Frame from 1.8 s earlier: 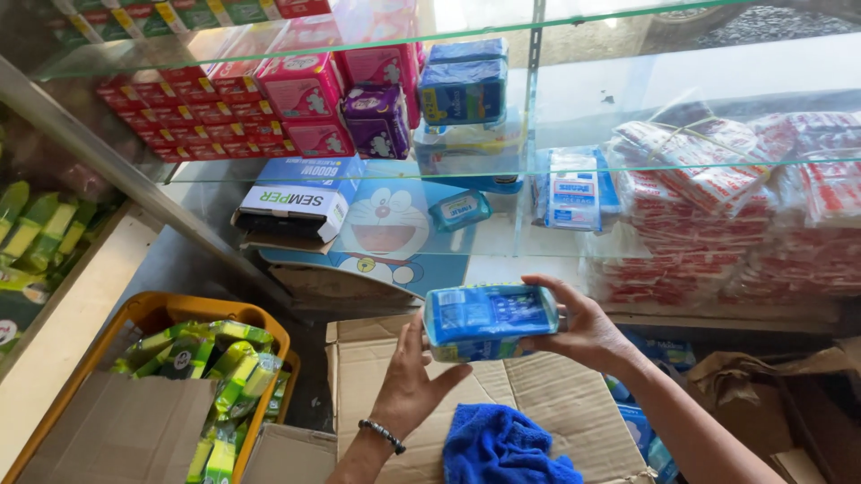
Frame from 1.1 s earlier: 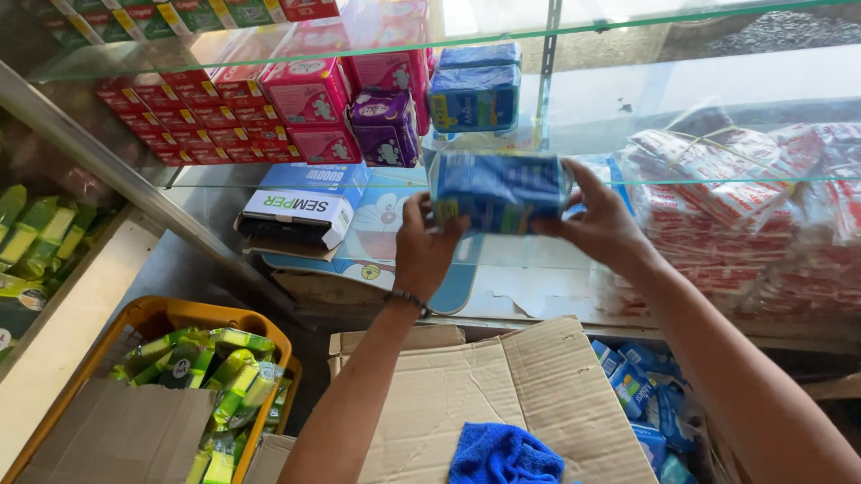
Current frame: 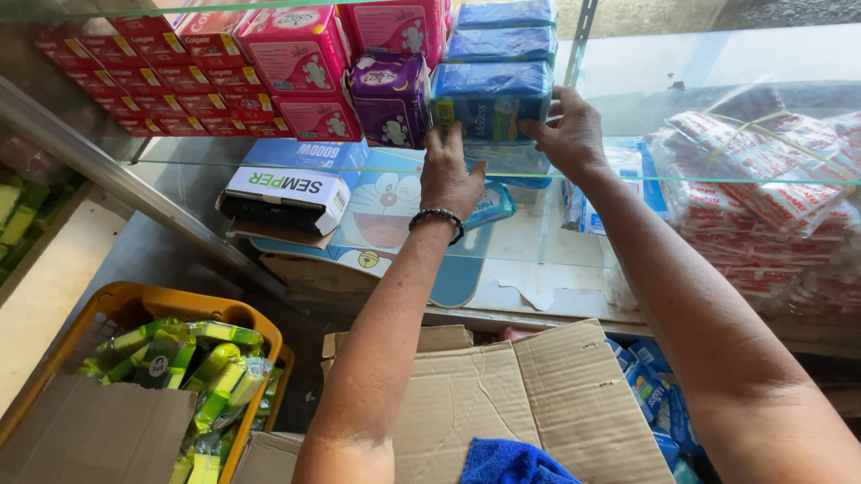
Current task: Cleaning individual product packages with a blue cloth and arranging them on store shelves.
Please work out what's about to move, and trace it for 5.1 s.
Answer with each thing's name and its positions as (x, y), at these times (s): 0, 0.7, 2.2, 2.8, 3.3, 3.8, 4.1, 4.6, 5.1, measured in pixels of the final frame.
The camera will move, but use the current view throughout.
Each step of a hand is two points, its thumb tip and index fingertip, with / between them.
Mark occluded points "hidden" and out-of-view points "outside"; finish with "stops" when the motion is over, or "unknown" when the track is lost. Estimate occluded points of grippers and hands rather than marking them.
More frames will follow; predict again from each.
blue cloth: (514, 464) (514, 464) outside (505, 483) (508, 464) (509, 457) (512, 451) (517, 452) outside
left hand: (479, 166)/(458, 123) (479, 170)/(461, 131) outside/(494, 446) outside/(487, 452) outside/(480, 442) outside/(486, 452) outside/(491, 446) outside/(491, 456) outside/(515, 477)
right hand: (517, 125)/(537, 98) (496, 133)/(523, 71) outside/(530, 471) outside outside outside outside outside outside

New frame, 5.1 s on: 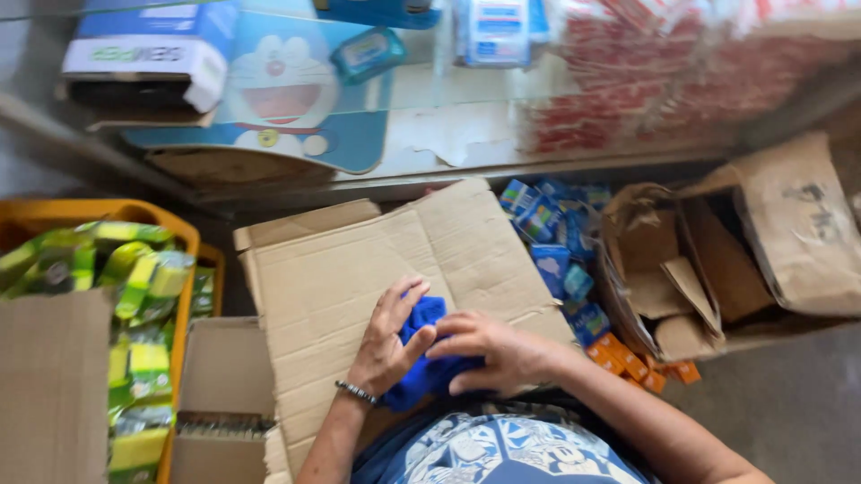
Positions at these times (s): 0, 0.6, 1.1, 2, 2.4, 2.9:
blue cloth: (428, 356) (452, 341) stops
blue Modess pack with yellow stripe: hidden (564, 266) (564, 266) (561, 277) (570, 286) (588, 255)
left hand: (435, 330)/(427, 288) (448, 337)/(441, 299) (445, 346)/(432, 307) (446, 345)/(434, 306) (445, 339)/(433, 302) (438, 320)/(431, 287)
right hand: (456, 383)/(432, 352) (593, 281)/(590, 274) (555, 291)/(568, 256) (559, 295)/(577, 268) (569, 313)/(587, 289) (591, 276)/(617, 259)

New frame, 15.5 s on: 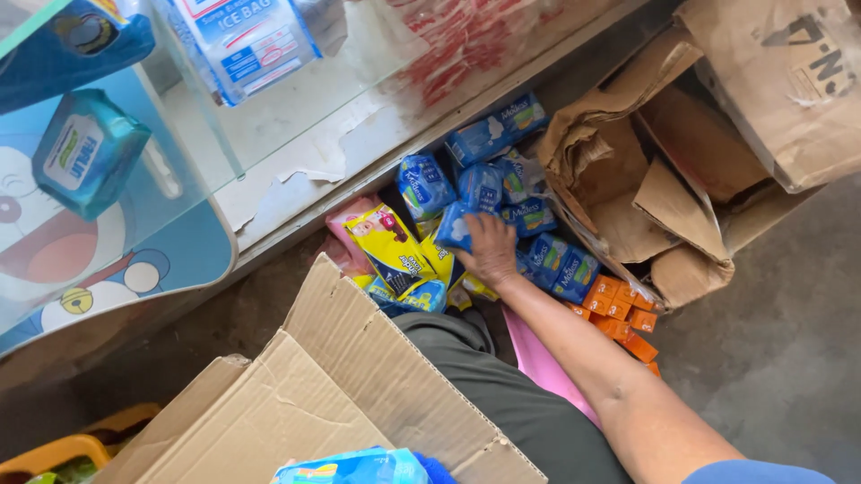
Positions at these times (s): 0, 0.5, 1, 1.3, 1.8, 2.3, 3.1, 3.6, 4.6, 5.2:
blue cloth: (433, 471) (433, 471) (433, 471) (433, 471) (384, 467) outside (227, 474) outside (225, 434) outside
blue Modess pack with yellow stripe: hidden hidden (322, 438) (294, 446) outside (348, 479) (372, 451) (338, 417) (365, 443) (303, 461)
small blue pack with white pad picture: (459, 226) (518, 226) (492, 284) (471, 369) outside stops
right hand: (455, 252)/(464, 215) (516, 252)/(549, 222) (475, 269)/(478, 243) (370, 448)/(340, 429) outside outside outside outside outside outside

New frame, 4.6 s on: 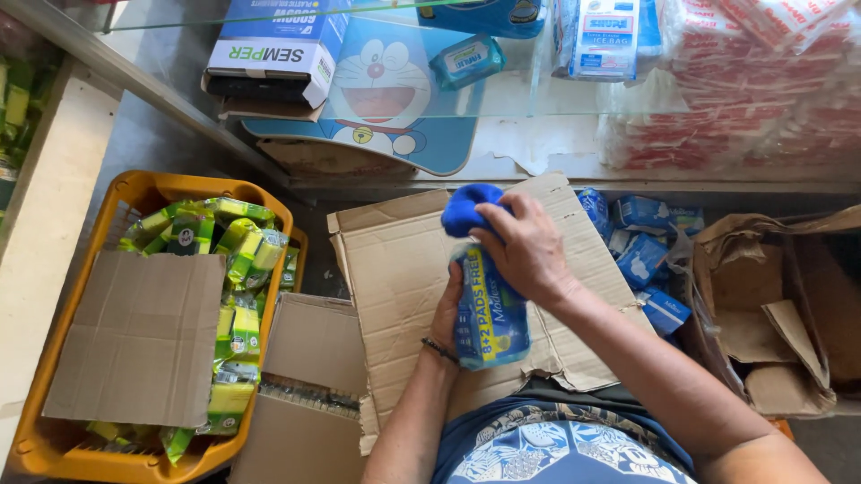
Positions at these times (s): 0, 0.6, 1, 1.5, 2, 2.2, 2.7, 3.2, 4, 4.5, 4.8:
blue cloth: (472, 212) (442, 360) (458, 331) (462, 259) (474, 257) (480, 316) (556, 332) (550, 340) (551, 262) (452, 311) (465, 328)
blue Modess pack with yellow stripe: (488, 309) (462, 280) (458, 268) (479, 318) (470, 313) (456, 285) (468, 276) (455, 290) (492, 294) (484, 269) (494, 267)
left hand: (451, 269)/(494, 266) (435, 266)/(481, 266) (422, 271)/(470, 274) (439, 265)/(481, 262) (428, 274)/(465, 262) (422, 268)/(462, 259) (428, 275)/(442, 267) (429, 277)/(464, 265) (444, 268)/(497, 268) (447, 260)/(494, 260) (450, 264)/(495, 265)
right hand: (472, 231)/(476, 208) (462, 407)/(445, 382) (475, 379)/(464, 345) (465, 282)/(465, 257) (466, 286)/(470, 264) (482, 345)/(478, 322) (543, 324)/(527, 293) (540, 328)/(515, 310) (554, 252)/(530, 229) (456, 339)/(455, 304) (470, 357)/(462, 325)

